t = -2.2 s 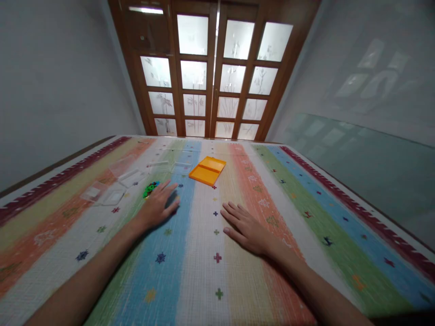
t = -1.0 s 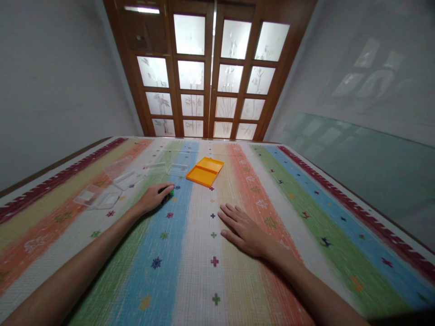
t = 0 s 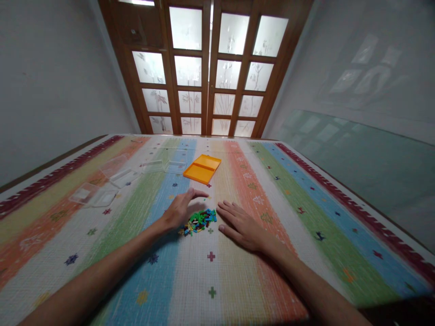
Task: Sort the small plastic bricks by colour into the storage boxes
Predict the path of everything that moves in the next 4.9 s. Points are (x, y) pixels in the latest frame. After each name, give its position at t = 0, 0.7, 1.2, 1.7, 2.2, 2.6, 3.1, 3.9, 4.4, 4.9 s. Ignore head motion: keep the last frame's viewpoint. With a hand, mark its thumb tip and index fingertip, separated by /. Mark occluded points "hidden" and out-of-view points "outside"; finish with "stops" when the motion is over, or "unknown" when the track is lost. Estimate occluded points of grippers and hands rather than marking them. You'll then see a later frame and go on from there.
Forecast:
pile of small coloured plastic bricks: (199, 221) (207, 218) (210, 221) (204, 221) (214, 225) (211, 224) (207, 223) stops
left hand: (196, 189)/(208, 197) (217, 232)/(218, 202) (219, 225)/(220, 222) (208, 230)/(211, 208) (223, 231)/(230, 217) (215, 235)/(224, 213) (189, 227)/(198, 209) (189, 228)/(197, 223) (186, 217)/(191, 222) (184, 217)/(183, 223)
right hand: (220, 229)/(214, 211) (221, 225)/(217, 204) (223, 222)/(219, 203) (223, 223)/(218, 205) (224, 222)/(217, 207) (225, 221)/(217, 210) (224, 219)/(219, 213) (223, 222)/(218, 208) (225, 217)/(221, 205) (224, 201)/(219, 196)

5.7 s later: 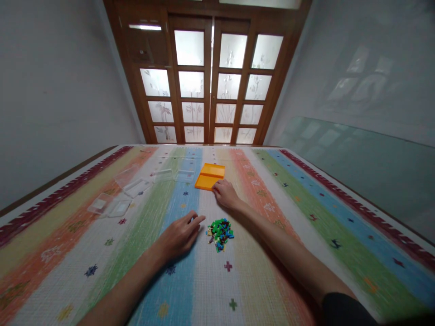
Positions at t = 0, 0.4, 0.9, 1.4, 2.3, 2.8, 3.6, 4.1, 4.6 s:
orange hinged storage box: (211, 177) (214, 183) (220, 188) stops
clear hinged storage box: (186, 169) (186, 169) (186, 169) (186, 169) (186, 169) (187, 171) (195, 187) stops
left hand: (198, 228)/(207, 219) (199, 229)/(207, 222) (200, 229)/(207, 222) (201, 228)/(206, 225) (186, 191)/(190, 184) (188, 185)/(191, 185) (197, 203)/(202, 205) (197, 203)/(202, 206) (198, 199)/(201, 197)
right hand: (214, 189)/(212, 191) (225, 196)/(222, 199) (227, 203)/(226, 207) (229, 206)/(228, 211) (241, 211)/(235, 207) (237, 214)/(230, 207) stops

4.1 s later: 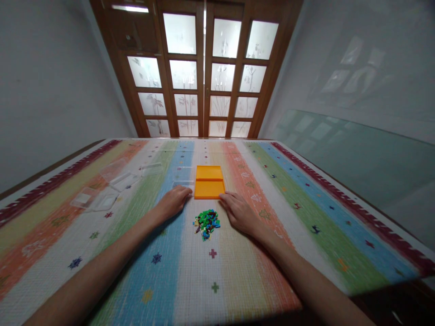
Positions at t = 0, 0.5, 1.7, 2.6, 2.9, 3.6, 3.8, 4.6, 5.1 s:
clear hinged storage box: (152, 165) (152, 165) (154, 174) (157, 185) stops
clear hinged storage box: (118, 176) (118, 176) (118, 176) (118, 176) (118, 176) (121, 175) (120, 166) (205, 190) (235, 178)
left hand: (186, 196)/(191, 198) (186, 191)/(189, 190) (158, 189)/(160, 192) (163, 201)/(166, 202) (160, 197)/(163, 197) (125, 185)/(127, 188) (125, 179)/(127, 180) (200, 218)/(205, 215) (156, 190)/(159, 183)
right hand: (224, 205)/(217, 199) (224, 206)/(216, 199) (225, 206)/(217, 202) (226, 207)/(218, 204) (226, 207)/(218, 204) (226, 207)/(218, 205) (224, 205)/(217, 202) (216, 218)/(207, 212) (240, 191)/(236, 194)

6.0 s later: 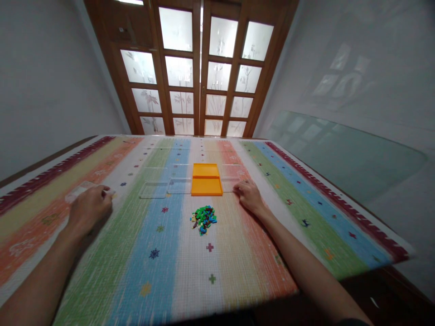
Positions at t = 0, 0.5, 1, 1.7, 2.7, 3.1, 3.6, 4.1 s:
small clear box with white label: (89, 192) (107, 171) (199, 194) (260, 183) (256, 185) (253, 185) (254, 185) (252, 182)
left hand: (111, 192)/(108, 191) (125, 184)/(129, 179) (191, 217)/(197, 224) (164, 203)/(168, 201) (152, 198)/(149, 202) (157, 197)/(155, 195) (156, 200)/(155, 197) (169, 194)/(170, 187)
right hand: (238, 190)/(233, 192) (239, 187)/(233, 180) (209, 218)/(204, 212) (256, 192)/(255, 196) (257, 194)/(257, 197) (253, 194)/(256, 196) (254, 195)/(256, 199) (244, 190)/(243, 186)

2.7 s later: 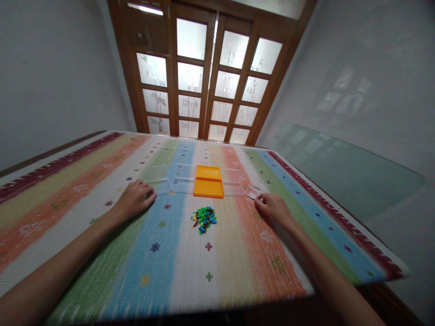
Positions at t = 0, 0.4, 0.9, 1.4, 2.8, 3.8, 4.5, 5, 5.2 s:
left hand: (156, 195)/(152, 198) (161, 194)/(159, 192) (159, 196)/(158, 194) (172, 192)/(173, 186) (161, 190)/(163, 185) (196, 216)/(199, 214) (195, 218)/(198, 217) (192, 217)/(197, 219) (192, 217)/(195, 220)
right hand: (257, 201)/(256, 203) (253, 200)/(255, 202) (254, 201)/(255, 205) (244, 195)/(243, 191) (250, 196)/(249, 189) (223, 211)/(221, 216) (222, 211)/(223, 218) stops

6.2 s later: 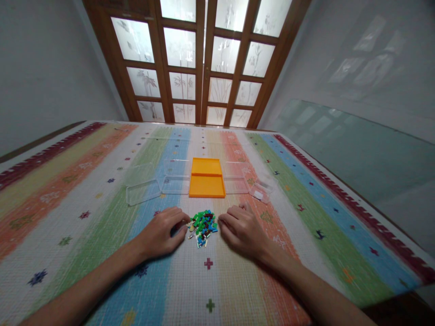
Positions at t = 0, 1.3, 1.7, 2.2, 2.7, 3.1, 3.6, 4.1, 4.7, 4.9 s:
left hand: (186, 227)/(189, 228) (189, 224)/(186, 221) (187, 223)/(188, 223) (187, 224)/(189, 225) (186, 222)/(187, 224) (183, 222)/(185, 218) (185, 221)/(184, 219) (186, 222)/(187, 219) stops

